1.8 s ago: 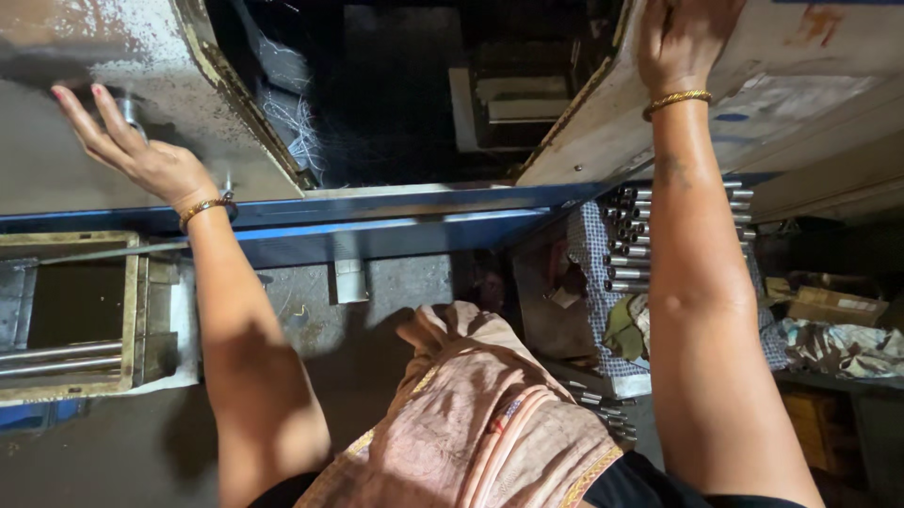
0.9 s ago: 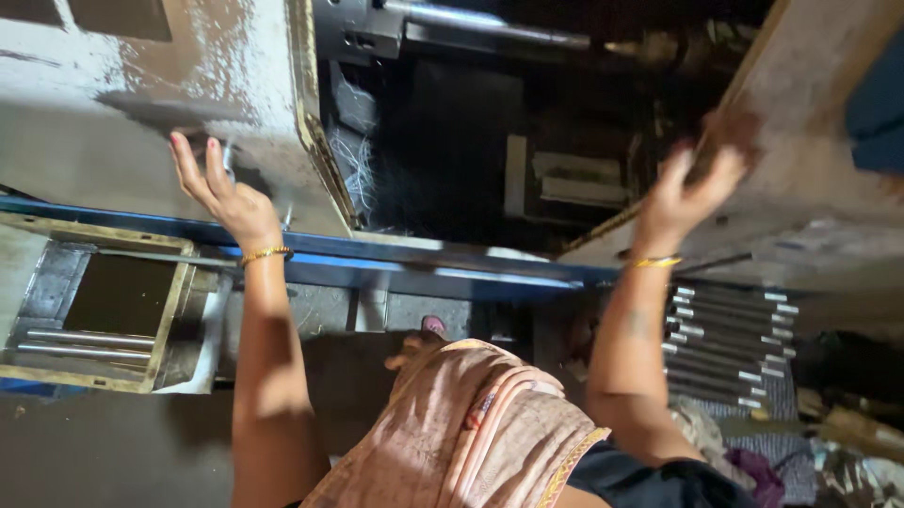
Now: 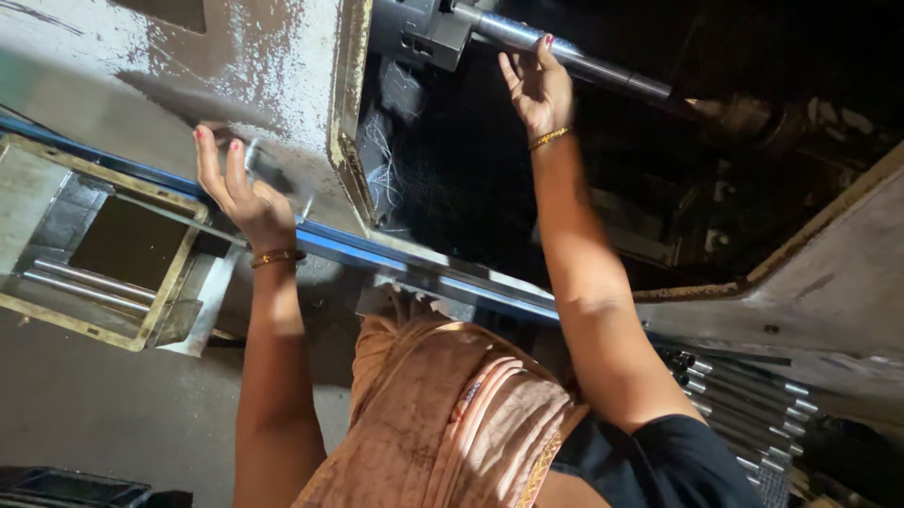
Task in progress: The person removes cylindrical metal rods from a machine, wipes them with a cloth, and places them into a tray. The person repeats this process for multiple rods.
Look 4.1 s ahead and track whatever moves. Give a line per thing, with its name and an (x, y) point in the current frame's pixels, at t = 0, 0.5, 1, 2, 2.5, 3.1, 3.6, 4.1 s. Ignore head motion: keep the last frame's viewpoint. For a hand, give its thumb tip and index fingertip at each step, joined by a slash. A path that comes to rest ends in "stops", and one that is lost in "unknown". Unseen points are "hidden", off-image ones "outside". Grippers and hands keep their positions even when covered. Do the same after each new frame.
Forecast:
shiny machined steel rod: (565, 55) (567, 58) (481, 180) (476, 157) (469, 168) (464, 219) (463, 161) (462, 129)
left hand: (228, 160)/(224, 116) (244, 162)/(228, 125) (238, 158)/(232, 133) (241, 173)/(228, 147) (243, 187)/(229, 161) (258, 173)/(232, 166) (255, 192)/(230, 174) (268, 193)/(235, 194)
right hand: outside (566, 8)/(544, 9) (464, 164)/(465, 177) (469, 128)/(457, 133) (467, 170)/(458, 179) (458, 228)/(454, 233) (458, 145)/(446, 147) (452, 104)/(442, 104)

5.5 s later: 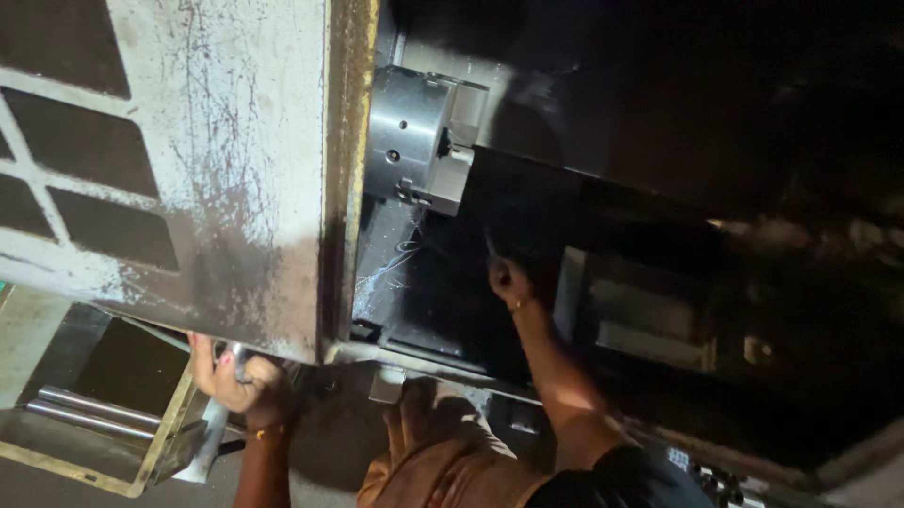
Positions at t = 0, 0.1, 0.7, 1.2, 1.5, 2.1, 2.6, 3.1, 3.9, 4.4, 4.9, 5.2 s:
shiny machined steel rod: (494, 257) (493, 273) (517, 354) (574, 487) outside outside outside outside outside stops
dark steel rod with bright ends: hidden hidden outside outside outside outside outside outside outside outside outside (584, 507)
left hand: (239, 360)/(225, 355) (238, 355)/(226, 344) (238, 327)/(236, 308) (261, 312)/(195, 297) (401, 397)/(381, 355) outside outside outside outside (593, 495)/(574, 463) (485, 464)/(470, 429) (436, 430)/(439, 404)
right hand: (489, 240)/(486, 241) (490, 266)/(479, 267) (521, 390)/(519, 362) outside outside outside outside outside outside outside outside/(575, 491) (578, 499)/(585, 470)

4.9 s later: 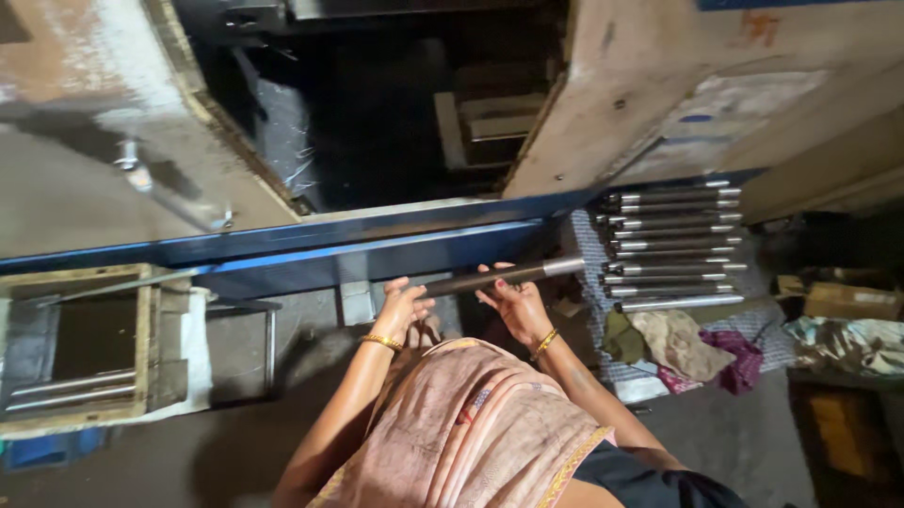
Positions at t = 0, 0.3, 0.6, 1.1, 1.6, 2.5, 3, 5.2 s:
dark steel rod with bright ends: (497, 278) (489, 245) (471, 160) (399, 16) (392, 1) (386, 10) (380, 4) hidden
left hand: (425, 282)/(408, 270) (366, 260)/(362, 242) (233, 212)/(236, 198) (141, 199)/(141, 194) (148, 244)/(153, 243) (150, 254)/(154, 251) (133, 235)/(139, 229) (97, 175)/(114, 164)
right hand: (496, 276)/(495, 260) (487, 248)/(488, 230) (463, 168)/(470, 147) (401, 30)/(408, 4) (403, 15)/outside (401, 21)/(397, 5) (401, 12)/outside (570, 13)/(582, 8)

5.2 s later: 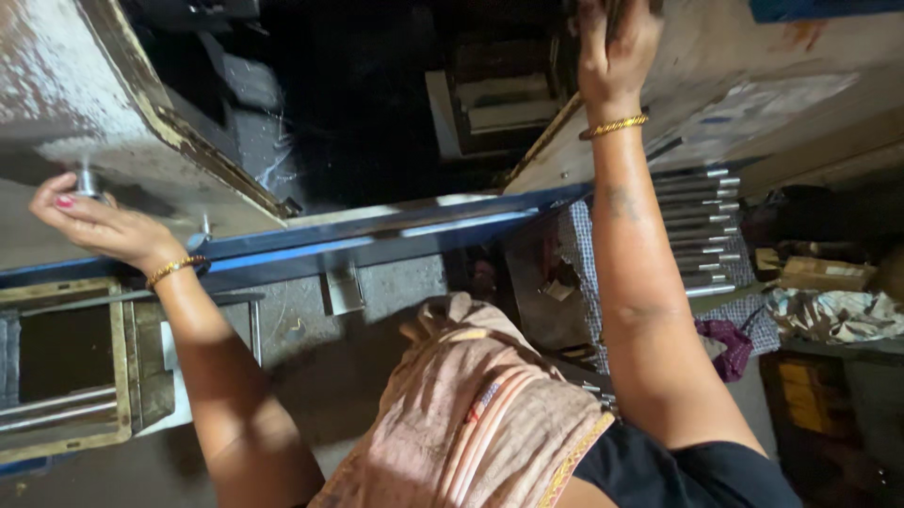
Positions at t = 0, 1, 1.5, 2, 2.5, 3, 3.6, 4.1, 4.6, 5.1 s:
left hand: (45, 193)/(64, 176) (50, 190)/(62, 172) (40, 197)/(53, 176) (58, 206)/(66, 187) (59, 206)/(69, 190) (60, 210)/(65, 189) (60, 205)/(72, 190) (53, 201)/(63, 183) (36, 194)/(59, 179) (12, 181)/(49, 168)
right hand: (593, 3)/outside outside outside outside outside outside (611, 1)/outside (607, 2)/(602, 0) (807, 2)/outside outside

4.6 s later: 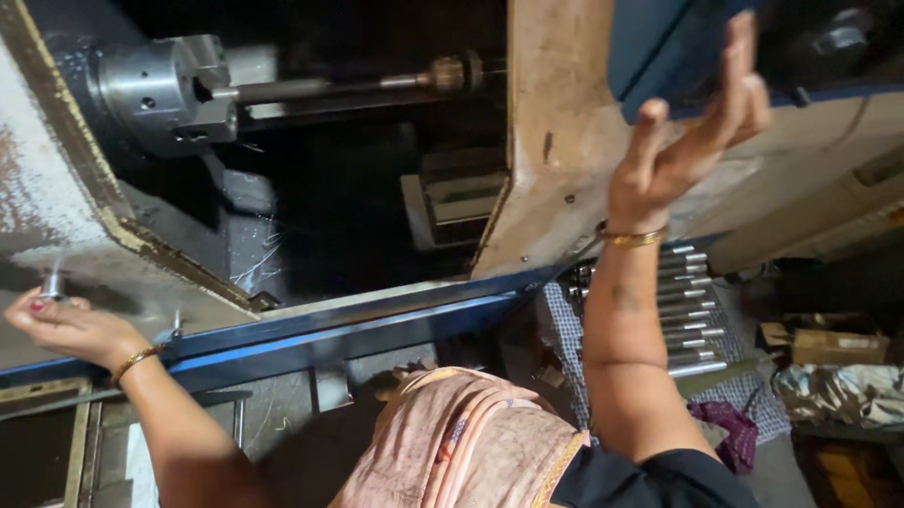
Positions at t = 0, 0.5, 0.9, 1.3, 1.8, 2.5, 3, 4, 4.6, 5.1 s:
sliding machine door with window grid: (35, 212) (35, 212) (7, 185) (91, 173) (238, 154) (320, 146) (374, 244) stops
beige rag with pink patch: (676, 414) (676, 414) (676, 414) (676, 414) (676, 414) (676, 414) (676, 414) (676, 414) (664, 412) (701, 368)
left hand: (15, 302)/(43, 287) outside/(34, 278) (68, 281)/(102, 275) (171, 277)/(199, 282) (322, 264)/(332, 267) (431, 250)/(432, 255) (439, 249)/(435, 242) (481, 429)/(487, 418) (551, 407)/(554, 397) (550, 399)/(548, 386)
right hand: (650, 105)/(732, 52) (787, 20)/outside (552, 151)/(568, 125) (541, 148)/(564, 126) (544, 156)/(561, 138) (549, 149)/(562, 136) (547, 130)/(549, 121) (602, 385)/(591, 374) (687, 399)/(687, 396) (739, 337)/(739, 335)

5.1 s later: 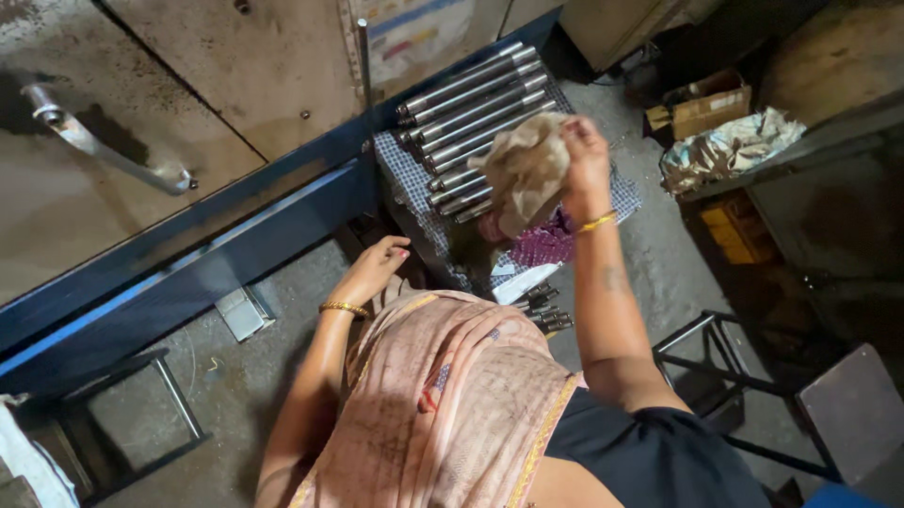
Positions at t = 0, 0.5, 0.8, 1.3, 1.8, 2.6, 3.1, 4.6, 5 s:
beige rag with pink patch: (525, 172) (399, 209) (398, 212) (394, 211) (376, 201) (399, 223) (402, 196) (366, 234) (385, 242)
left hand: (407, 254)/(407, 242) (418, 187)/(421, 179) (430, 187)/(429, 173) (426, 191)/(421, 175) (393, 198)/(371, 173) (445, 204)/(435, 178) (425, 186)/(408, 162) (376, 236)/(368, 219) (387, 245)/(383, 225)
right hand: (561, 125)/(560, 123) (432, 217)/(408, 198) (443, 177)/(416, 151) (396, 209)/(374, 173) (515, 127)/(438, 128) (507, 157)/(437, 102) (407, 190)/(379, 185) (444, 192)/(438, 185) (451, 220)/(442, 213)

